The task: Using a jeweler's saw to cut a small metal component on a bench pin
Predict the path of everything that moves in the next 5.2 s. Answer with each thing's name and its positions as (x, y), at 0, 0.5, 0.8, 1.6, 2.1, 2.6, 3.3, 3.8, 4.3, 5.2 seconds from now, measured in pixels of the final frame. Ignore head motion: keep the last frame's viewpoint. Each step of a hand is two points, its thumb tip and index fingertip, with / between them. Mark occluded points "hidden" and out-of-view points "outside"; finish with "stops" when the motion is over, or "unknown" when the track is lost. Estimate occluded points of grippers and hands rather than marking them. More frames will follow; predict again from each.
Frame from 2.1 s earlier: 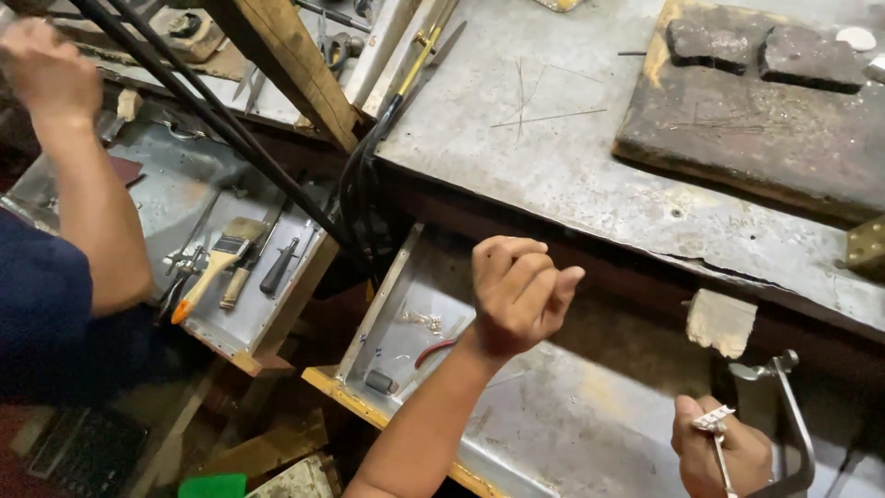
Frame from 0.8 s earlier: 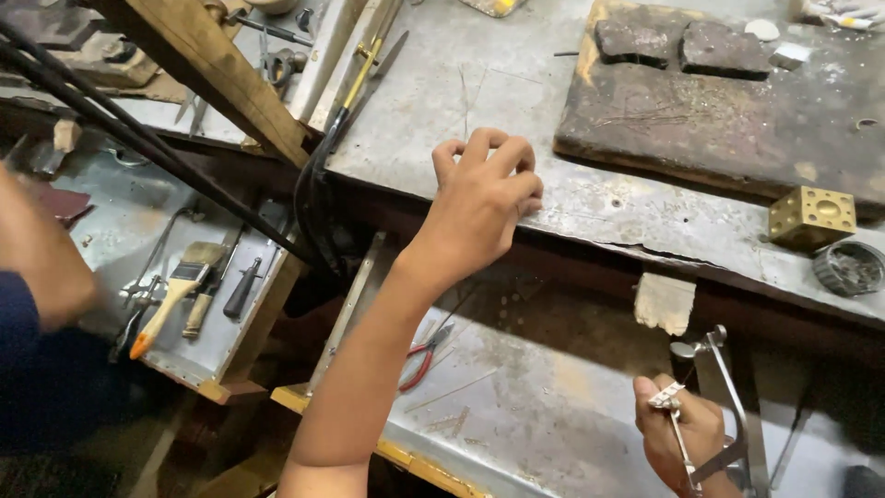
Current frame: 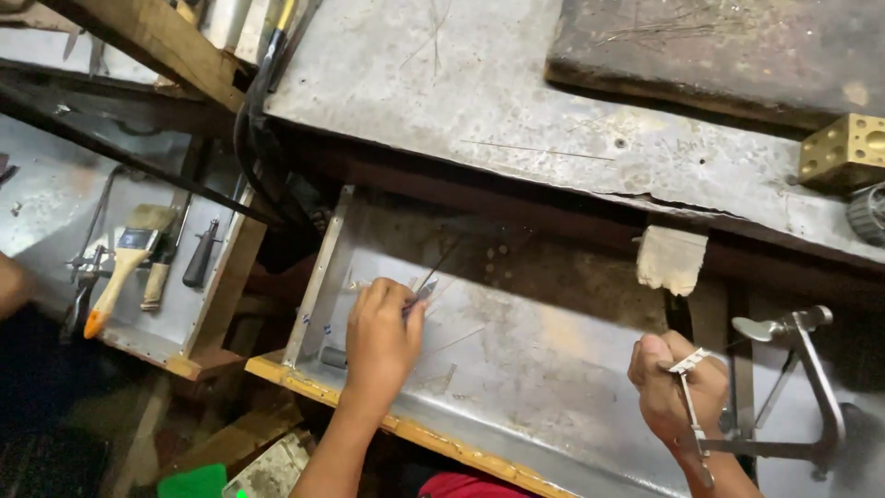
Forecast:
jeweler's saw: (819, 401) (778, 413) (727, 426) (734, 434) (741, 409) (755, 426) (749, 417) (753, 446) (708, 448) (732, 450)
red-handled pliers: (412, 302) (422, 296) (571, 413) (646, 398) (662, 335) (646, 329) (658, 319) (660, 306) stops
small silver metal component: (687, 361) (677, 363) (665, 369) (676, 361) (675, 324) (670, 304) (672, 296) (674, 287) (668, 283) (676, 282)
left hand: (421, 304)/(413, 303) (418, 319)/(414, 323) (592, 423)/(598, 368) (630, 412)/(675, 357) (644, 367)/(670, 289) (604, 380)/(653, 295) (636, 352)/(661, 293) (643, 331)/(668, 288) stops
right hand: (649, 338)/(652, 392) (651, 338)/(656, 383) (653, 341)/(662, 378) (660, 333)/(663, 373) (638, 317)/(651, 352) (625, 332)/(635, 355) (653, 326)/(666, 339) (659, 325)/(661, 339) (626, 350)/(604, 335) (652, 317)/(655, 332)

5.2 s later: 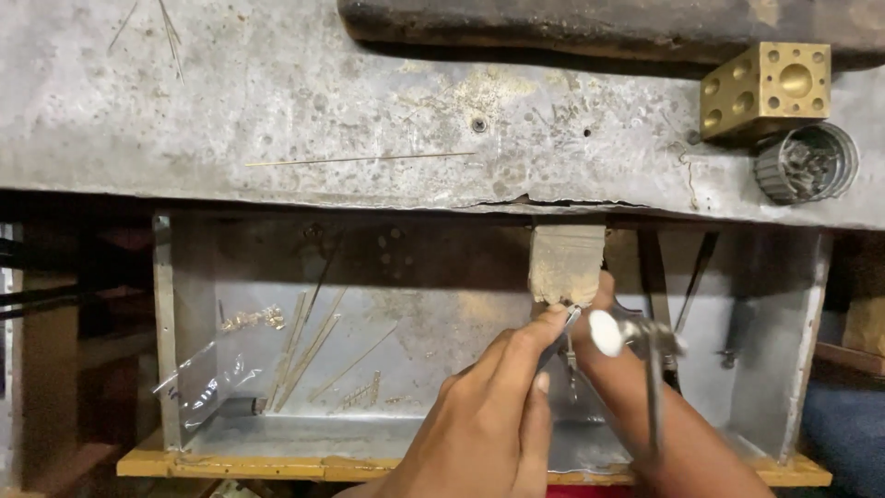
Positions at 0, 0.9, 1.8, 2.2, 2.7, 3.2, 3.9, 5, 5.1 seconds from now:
jeweler's saw: (653, 380) (626, 373) (612, 350) (611, 351) (635, 361) (635, 366) (642, 365) (664, 401) (659, 371)
red-handled pliers: (556, 343) (554, 348) (553, 361) (553, 364) (538, 366) (551, 354) (560, 344) (561, 331) (564, 328)
small silver metal component: (573, 310) (569, 315) hidden hidden (556, 314) (552, 318) (557, 313) stops
left hand: (543, 381)/(567, 310) (543, 384)/(565, 311) (548, 387)/(567, 314) (548, 391)/(569, 319) (537, 400)/(527, 326) (505, 433)/(543, 324) (538, 416)/(555, 315) (544, 397)/(555, 307) (544, 397)/(557, 306)
right hand: (567, 264)/(572, 277) (576, 280)/(575, 270) (573, 276)/(564, 284) (571, 272)/(560, 271) (527, 291)/(530, 298) (565, 287)/(544, 288) (547, 289)/(546, 310) (586, 280)/(550, 279) (581, 290)/(539, 281)

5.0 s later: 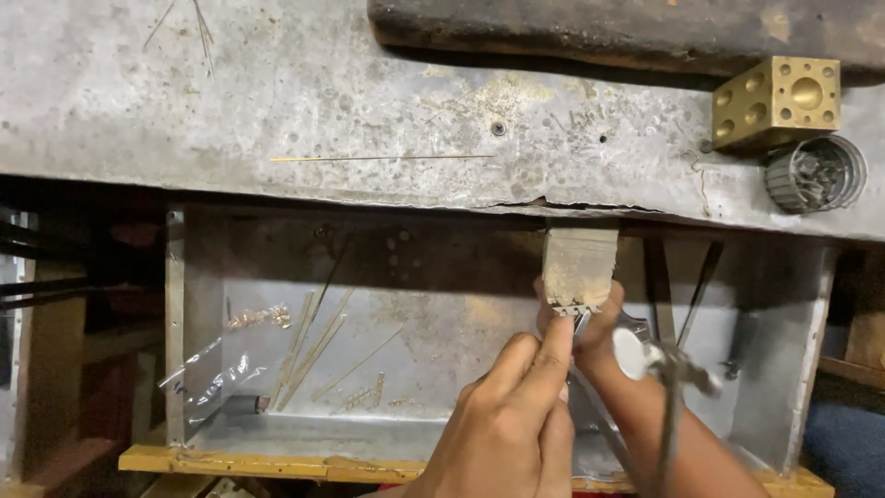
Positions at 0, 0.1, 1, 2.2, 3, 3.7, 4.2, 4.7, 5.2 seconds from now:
jeweler's saw: (672, 408) (667, 378) (666, 398) (615, 364) (602, 361) (607, 362) (656, 376) (632, 364) (591, 363)
red-handled pliers: (577, 332) (580, 328) (584, 338) (583, 342) hidden hidden (577, 337) (576, 339) (486, 421)
small silver metal component: (573, 310) (575, 308) (577, 311) (576, 315) (578, 314) (578, 313) (577, 315) (576, 318) (537, 307)
left hand: (559, 396)/(571, 308) (560, 397)/(572, 307) (563, 398)/(582, 311) (563, 398)/(580, 313) (561, 396)/(579, 316) (558, 393)/(572, 315) (554, 399)/(571, 316) (549, 402)/(570, 319) (514, 395)/(531, 309)
right hand: (594, 286)/(558, 285) (590, 295)/(547, 286) (554, 279)/(564, 309) (574, 280)/(588, 295) (582, 283)/(593, 293) (592, 291)/(596, 296) (583, 289)/(581, 294) (590, 281)/(580, 288) (508, 309)/(545, 315)

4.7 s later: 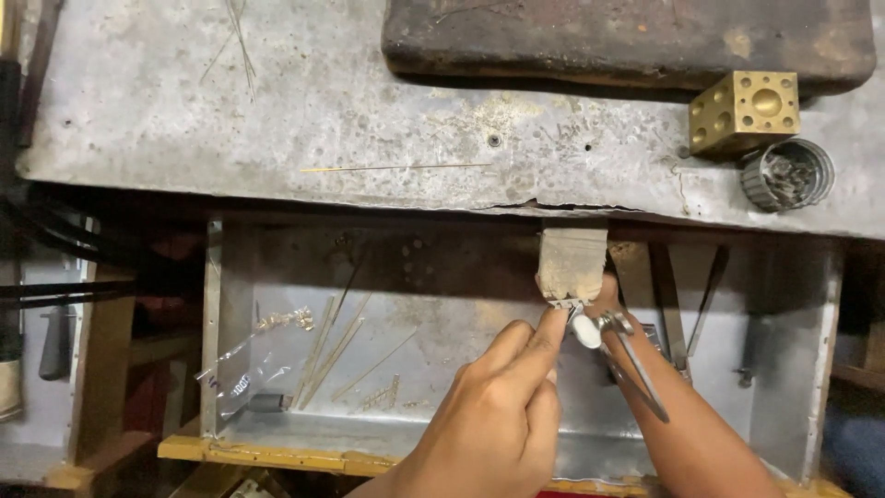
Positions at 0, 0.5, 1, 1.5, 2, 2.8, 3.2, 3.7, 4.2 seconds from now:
jeweler's saw: (635, 362) (591, 357) (599, 357) (600, 357) (622, 362) (600, 343) (592, 341) (589, 344) (633, 360)
red-handled pliers: (567, 324) (483, 394) hidden hidden hidden hidden hidden hidden (527, 316)
small silver metal component: (567, 304) (530, 293) (526, 294) (523, 294) (527, 296) (524, 295) (519, 290) (519, 290) (530, 296)
left hand: (542, 378)/(562, 306) (509, 370)/(525, 295) (506, 367)/(523, 291) (505, 364)/(525, 294) (502, 368)/(526, 297) stops
right hand: (594, 283)/(585, 290) (512, 307)/(548, 312) (519, 285)/(538, 318) (535, 300)/(535, 312) (543, 301)/(549, 304) (545, 289)/(539, 312) (519, 287)/(539, 317) (521, 294)/(537, 321) (517, 287)/(543, 313)

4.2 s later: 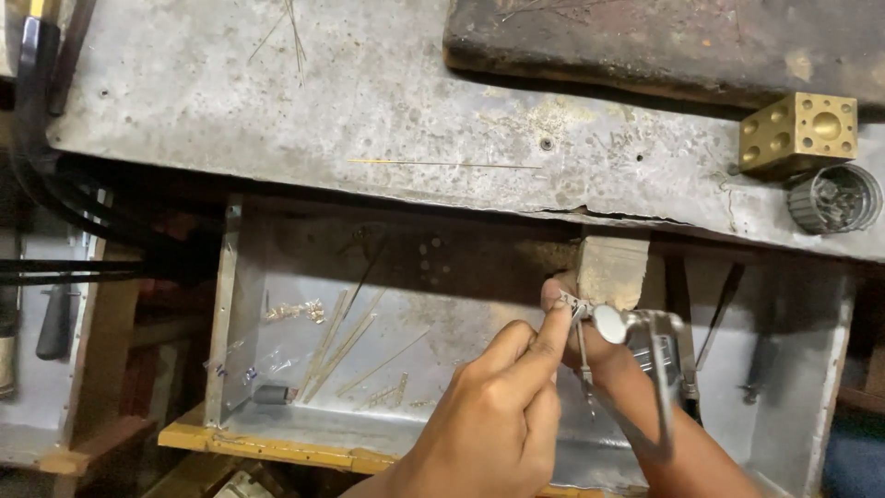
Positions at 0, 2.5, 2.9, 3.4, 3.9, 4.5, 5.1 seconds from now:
jeweler's saw: (658, 371) (616, 356) (613, 352) (608, 351) (612, 356) (610, 349) (596, 360)
red-handled pliers: (573, 324) hidden hidden hidden hidden hidden (569, 387)
small silver metal component: (575, 303) (560, 299) (559, 298) (565, 296) (564, 297) (559, 299) (587, 370)
left hand: (542, 376)/(566, 304) (533, 373)/(566, 319) (533, 373)/(567, 312) (532, 372)/(566, 310) (536, 373)/(567, 309) (533, 378)/(567, 311) (543, 442)/(569, 365)
right hand: (541, 293)/(566, 320) (537, 302)/(563, 321) (541, 300)/(554, 317) (541, 316)/(554, 330) (549, 303)/(555, 316) (542, 297)/(552, 315) (561, 326)/(579, 353)

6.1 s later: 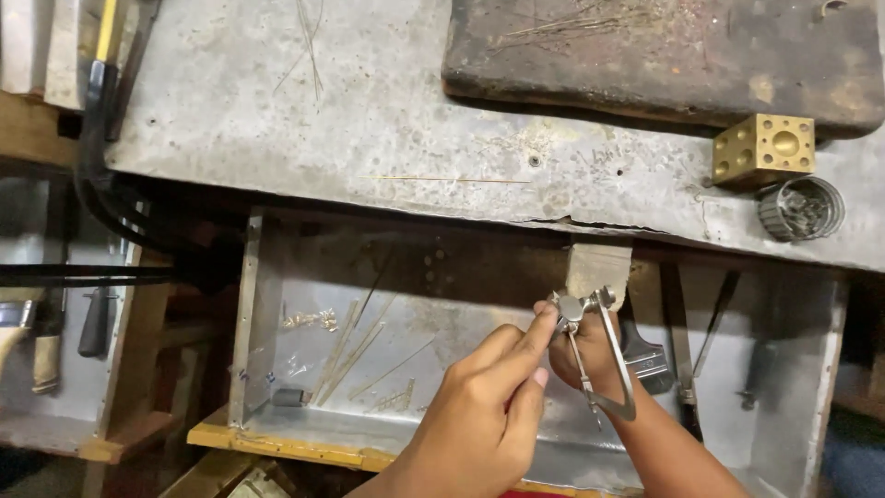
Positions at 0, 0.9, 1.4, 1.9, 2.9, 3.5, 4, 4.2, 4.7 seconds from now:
jeweler's saw: (615, 349) (638, 381) (622, 374) (651, 407) (620, 367) (638, 393) (624, 366) (618, 369) (642, 391)
right hand: (542, 311)/(544, 322) (553, 306)/(565, 330) (568, 311)/(553, 325) (608, 308)/(590, 307) (546, 311)/(558, 331) (576, 315)/(564, 326) (548, 300)/(563, 322) (557, 316)/(569, 326) (553, 316)/(574, 323)

